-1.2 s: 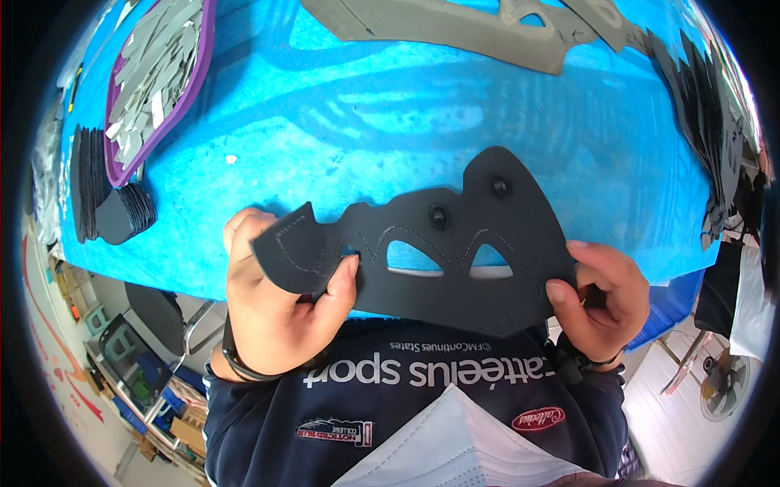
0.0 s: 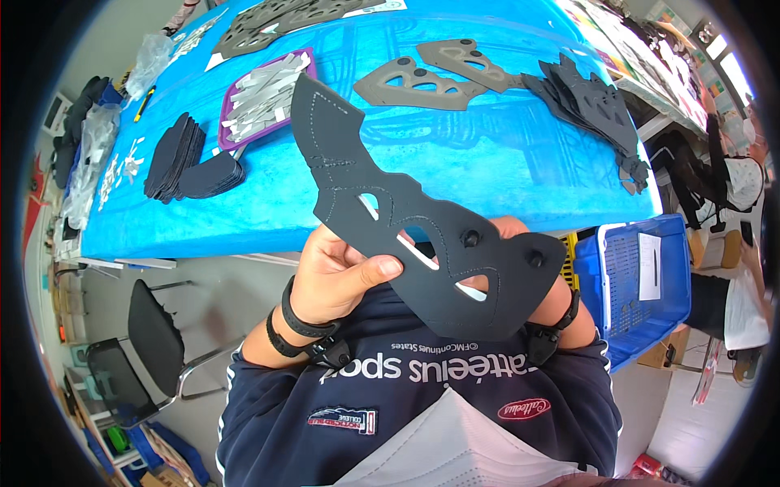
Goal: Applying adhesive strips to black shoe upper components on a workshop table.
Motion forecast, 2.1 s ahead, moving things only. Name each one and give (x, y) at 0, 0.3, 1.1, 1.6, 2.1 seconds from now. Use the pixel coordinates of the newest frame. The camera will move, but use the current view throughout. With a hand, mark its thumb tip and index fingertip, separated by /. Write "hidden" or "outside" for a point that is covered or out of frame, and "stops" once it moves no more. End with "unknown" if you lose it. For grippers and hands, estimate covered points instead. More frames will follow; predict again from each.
black shoe upper with cutouts: (427, 231) (433, 235) (434, 257) (409, 243) (417, 215)
left hand: (393, 269)/(395, 232) (395, 270)/(398, 235) (387, 264)/(390, 233) (361, 247)/(365, 224) (385, 238)/(387, 217)
right hand: (455, 282)/(445, 259) (461, 280)/(449, 256) (441, 265)/(440, 242) (431, 279)/(432, 246) (452, 266)/(450, 241)

